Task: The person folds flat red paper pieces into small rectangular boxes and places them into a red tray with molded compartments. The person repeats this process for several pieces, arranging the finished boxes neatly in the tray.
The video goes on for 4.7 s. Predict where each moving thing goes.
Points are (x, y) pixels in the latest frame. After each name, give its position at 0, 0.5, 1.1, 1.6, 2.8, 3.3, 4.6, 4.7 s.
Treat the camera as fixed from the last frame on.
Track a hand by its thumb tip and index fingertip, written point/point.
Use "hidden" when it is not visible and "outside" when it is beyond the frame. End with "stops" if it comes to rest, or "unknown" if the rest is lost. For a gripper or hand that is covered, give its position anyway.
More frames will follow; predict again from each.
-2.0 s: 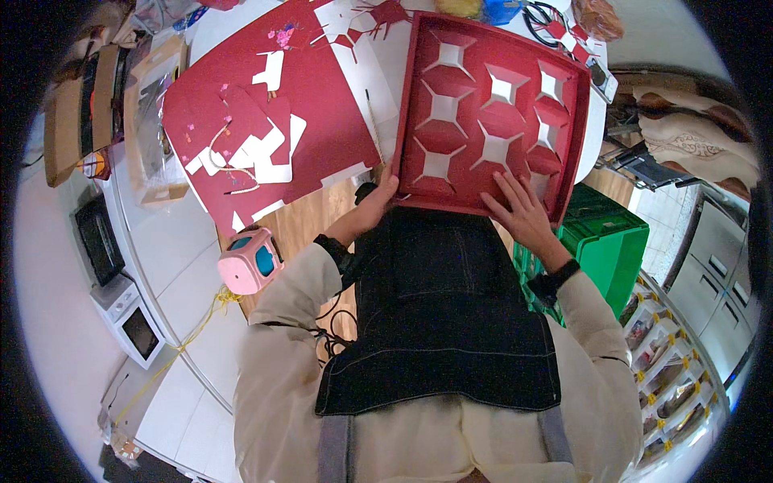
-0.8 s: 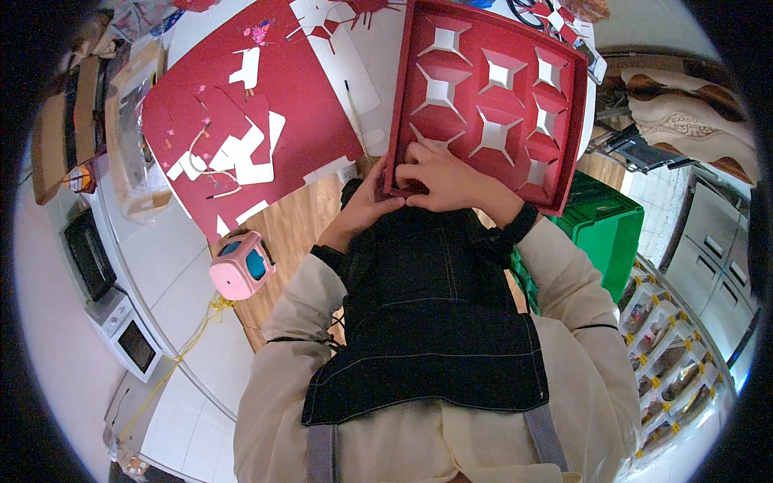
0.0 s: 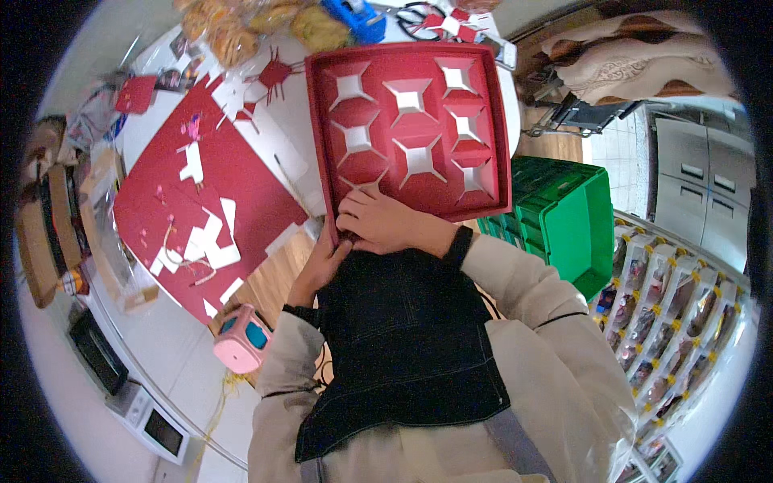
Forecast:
small red folding paper box: hidden hidden hidden hidden (217, 181) (199, 193) (202, 273) (204, 280)
tan cord handle: (165, 255) (165, 255) (165, 255) (165, 255) (180, 240) (159, 254) (148, 293) (148, 293)
left hand: (346, 240)/(333, 208) (342, 224)/(329, 202) (324, 221)/(316, 201) (352, 159)/(343, 128) (205, 228)/(208, 228) (187, 233)/(183, 223) (218, 277)/(157, 235) (256, 298)/(166, 232)
right hand: (354, 243)/(345, 223) (503, 174)/(497, 170) (493, 169)/(510, 151) (414, 140)/(424, 104) (220, 192)/(222, 169) (196, 189)/(204, 172) (197, 272)/(192, 261) (199, 288)/(191, 277)

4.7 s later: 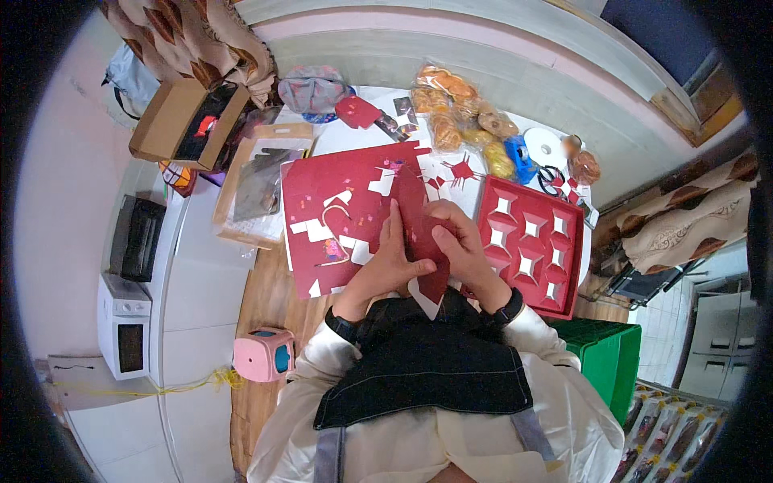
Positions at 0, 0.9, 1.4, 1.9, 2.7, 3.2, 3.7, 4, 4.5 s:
small red folding paper box: (419, 237) (417, 243) (431, 268) (435, 292) (419, 248) (428, 256) (397, 234) (402, 226) (418, 271)
left hand: (438, 269)/(388, 201) (377, 234)/(394, 211) (401, 250)/(380, 199) (406, 284)/(407, 238) (418, 293)/(392, 193) (426, 293)/(395, 200) (393, 235)/(373, 204) (401, 242)/(379, 201) (403, 258)/(400, 228)
right hand: (435, 231)/(431, 224) (465, 250)/(443, 182) (452, 238)/(435, 193) (456, 241)/(433, 227) (444, 200)/(421, 221) (446, 204)/(421, 230) (440, 224)/(427, 196) (443, 242)/(420, 205) (422, 252)/(410, 255)

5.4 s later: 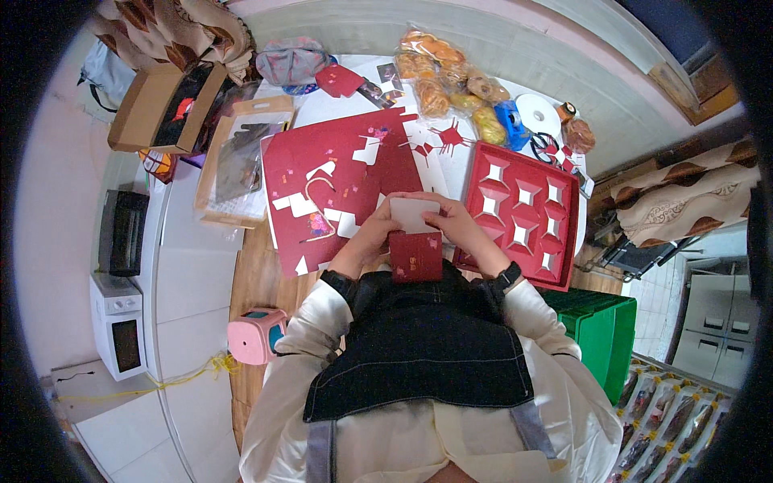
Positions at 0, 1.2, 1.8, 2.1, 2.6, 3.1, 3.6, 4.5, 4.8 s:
small red folding paper box: (415, 248) (411, 260) (414, 258) (418, 259) (417, 264) (382, 197) (400, 235) (420, 263) (422, 267)
left hand: (403, 218)/(412, 197) (402, 237)/(414, 220) (406, 235)/(416, 211) (411, 245)/(418, 214) (407, 255)/(421, 230) (350, 189)/(370, 179) (366, 206)/(364, 181) (404, 239)/(415, 224) (412, 260)/(422, 229)
right hand: (421, 214)/(411, 201) (411, 235)/(406, 231) (416, 229)/(408, 228) (423, 233)/(413, 231) (425, 245)/(416, 242) (425, 233)/(426, 165) (403, 208)/(402, 181) (426, 229)/(416, 228) (431, 243)/(420, 240)

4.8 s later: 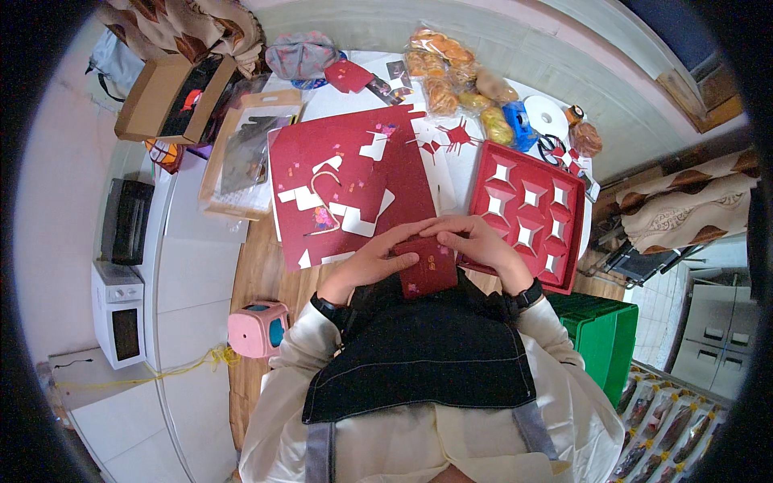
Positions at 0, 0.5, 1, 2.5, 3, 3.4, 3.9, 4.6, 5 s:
small red folding paper box: (426, 263) (437, 252) (524, 215) (493, 207) (532, 192) (498, 199) (491, 205) stops
left hand: (417, 256)/(427, 225) (426, 240)/(432, 208) (463, 211)/(460, 195) (475, 233)/(473, 196) (483, 245)/(489, 228) (472, 248)/(477, 239) (469, 232)/(462, 210) (472, 240)/(459, 218) (468, 235)/(457, 207)
right hand: (436, 239)/(425, 236) (444, 276)/(430, 220) (527, 216)/(539, 198) (490, 232)/(493, 188) (521, 211)/(551, 179) (489, 225)/(502, 181) (492, 232)/(493, 187) (488, 231)/(487, 187) (487, 222)/(494, 183)

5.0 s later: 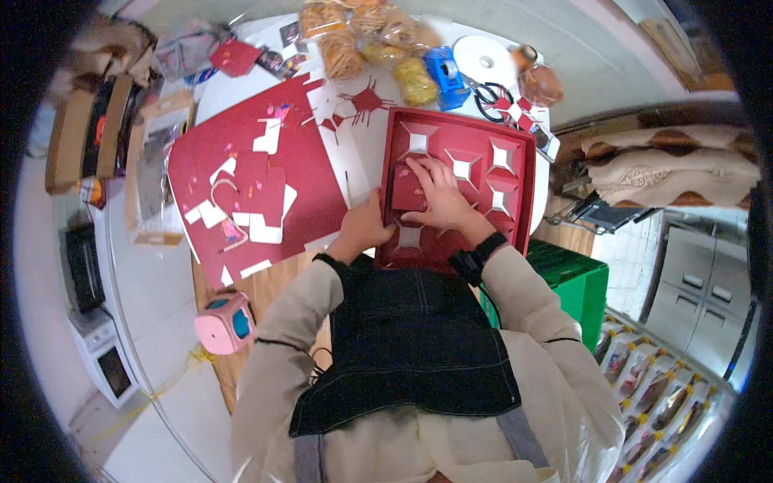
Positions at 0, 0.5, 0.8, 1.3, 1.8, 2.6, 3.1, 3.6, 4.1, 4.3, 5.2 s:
tan cord handle: (213, 199) (213, 199) (213, 199) (213, 199) (213, 199) (213, 199) (213, 199) (213, 199) (228, 192) (210, 192) (208, 193)
left hand: (393, 219)/(377, 187) (429, 204)/(430, 161) (408, 196)/(408, 158) (411, 192)/(416, 161) (415, 190)/(416, 164) (417, 176)/(411, 157) (378, 170)/(378, 147) (258, 230)/(248, 232) (260, 208)/(251, 209) (217, 204)/(215, 202) (274, 165)/(265, 159)
right hand: (412, 205)/(415, 157) (430, 210)/(426, 205) (418, 211)/(427, 215) (420, 194)/(427, 197) (426, 198)/(426, 201) (423, 213)/(424, 213) (434, 203)/(437, 190) (417, 202)/(407, 183) (403, 223)/(394, 214) (419, 228)/(410, 217) (421, 236)/(414, 226)

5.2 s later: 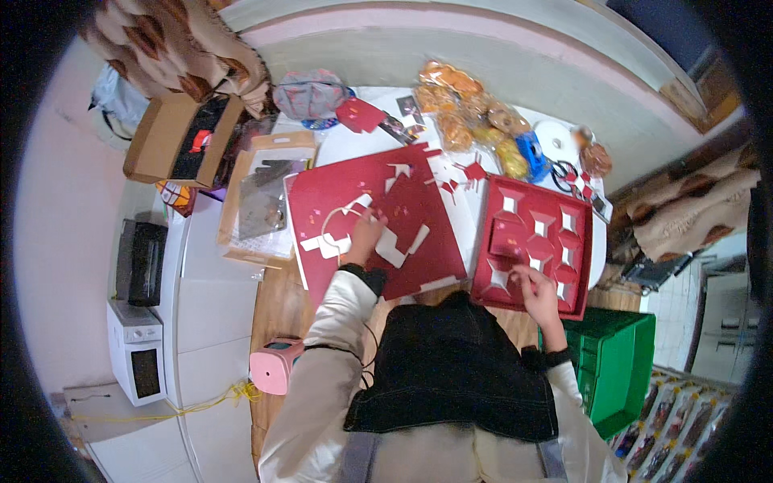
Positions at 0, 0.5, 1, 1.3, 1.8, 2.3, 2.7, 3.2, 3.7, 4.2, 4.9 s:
small red folding paper box: (394, 217) (413, 233) (377, 249) (356, 282) (390, 390) (408, 399) (378, 379) (371, 382) (375, 409) (410, 333) (496, 267)
tan cord handle: hidden hidden hidden hidden (431, 290) (431, 290) (433, 281) (406, 329) (421, 236) hidden hidden
left hand: (386, 217)/(375, 211) (380, 241)/(374, 226) (370, 256)/(363, 234) (357, 281)/(347, 263) (400, 375)/(360, 352) (400, 404)/(398, 396) (362, 391)/(365, 381) (354, 393)/(357, 379) (326, 391)/(340, 350) (370, 264)/(376, 232) (464, 226)/(463, 224)
right hand: (522, 275)/(516, 267) (488, 265)/(484, 246) (419, 256)/(418, 227) (407, 270)/(409, 261) (392, 360)/(397, 356) (410, 342)/(409, 336) (434, 297)/(437, 294) (412, 324)/(415, 324) (428, 239)/(430, 221) (433, 262)/(428, 246) (484, 210)/(490, 180)

